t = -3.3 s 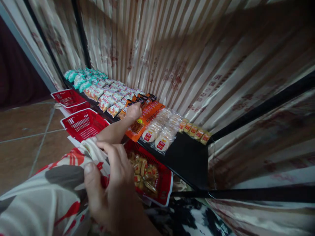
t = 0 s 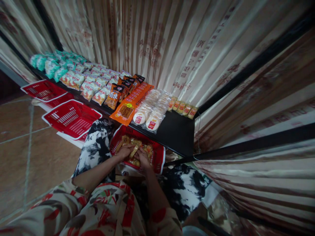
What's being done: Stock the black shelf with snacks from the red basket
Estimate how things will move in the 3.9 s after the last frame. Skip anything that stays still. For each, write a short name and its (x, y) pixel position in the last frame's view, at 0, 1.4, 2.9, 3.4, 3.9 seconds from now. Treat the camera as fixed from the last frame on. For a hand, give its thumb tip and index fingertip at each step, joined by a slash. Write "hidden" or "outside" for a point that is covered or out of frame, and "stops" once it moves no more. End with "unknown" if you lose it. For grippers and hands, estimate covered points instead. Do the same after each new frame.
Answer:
small yellow snack packet with red label: (134, 151) (135, 150) (174, 130) (176, 123) (179, 111)
left hand: (133, 149)/(136, 147) (134, 151)/(132, 147) (171, 136)/(171, 130) (177, 125)/(177, 124) (179, 116)/(181, 116)

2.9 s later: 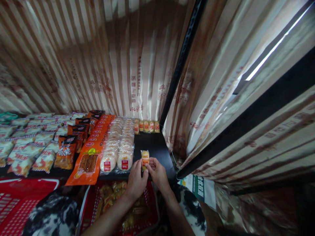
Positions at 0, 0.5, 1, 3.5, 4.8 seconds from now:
small yellow snack packet with red label: (145, 159) (146, 147) (144, 132) (141, 130) (141, 130)
left hand: (145, 169)/(143, 159) (146, 151)/(147, 149) (145, 138)/(147, 137) (154, 149)/(156, 142) unknown
right hand: (146, 163)/(146, 162) (148, 152)/(147, 150) (146, 138)/(145, 136) (147, 149)/(144, 145) (124, 206)/(122, 206)

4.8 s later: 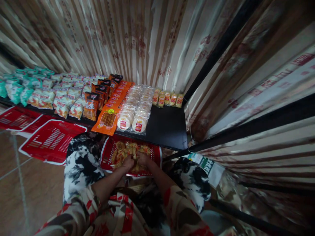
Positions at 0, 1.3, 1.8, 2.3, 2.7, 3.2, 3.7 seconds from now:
small yellow snack packet with red label: hidden hidden (132, 155) (134, 154) (135, 153) (138, 153) (147, 146)

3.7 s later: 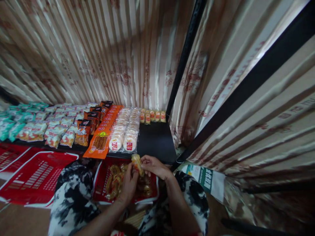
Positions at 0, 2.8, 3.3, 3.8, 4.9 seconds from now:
small yellow snack packet with red label: (137, 164) (154, 119) (153, 119) (154, 118) (152, 120)
left hand: (137, 168)/(138, 164) (155, 128)/(157, 124) (156, 128)/(159, 124) (155, 129)/(158, 122) (152, 143)/(155, 139)
right hand: (140, 167)/(140, 165) (154, 129)/(153, 123) (152, 129)/(151, 124) (153, 128)/(151, 123) (152, 142)/(151, 136)

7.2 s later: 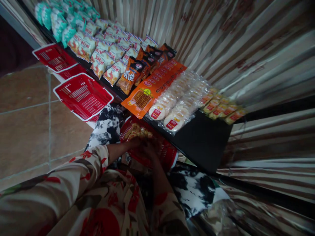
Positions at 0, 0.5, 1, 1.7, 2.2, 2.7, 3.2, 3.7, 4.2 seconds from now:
small yellow snack packet with red label: hidden hidden (147, 143) (148, 147) (160, 152) (183, 148) (197, 142) (209, 127) (229, 121)
right hand: (142, 144)/(141, 139) (147, 145)/(147, 141) (153, 147)/(150, 144) (154, 149)/(153, 149) (163, 155)/(163, 150) (187, 153)/(185, 148) (202, 148)/(202, 144) (208, 134)/(210, 130) (225, 129)/(227, 126)

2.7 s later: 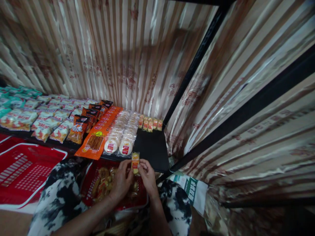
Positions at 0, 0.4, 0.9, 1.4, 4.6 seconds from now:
small yellow snack packet with red label: (135, 163) (143, 153) (148, 139) (155, 130) (156, 127)
left hand: (131, 169)/(133, 162) (140, 160)/(142, 152) (148, 144)/(147, 141) (155, 135)/(155, 133) (159, 139)/(161, 133)
right hand: (138, 164)/(138, 162) (146, 155)/(147, 152) (150, 143)/(150, 140) (157, 136)/(158, 133) unknown

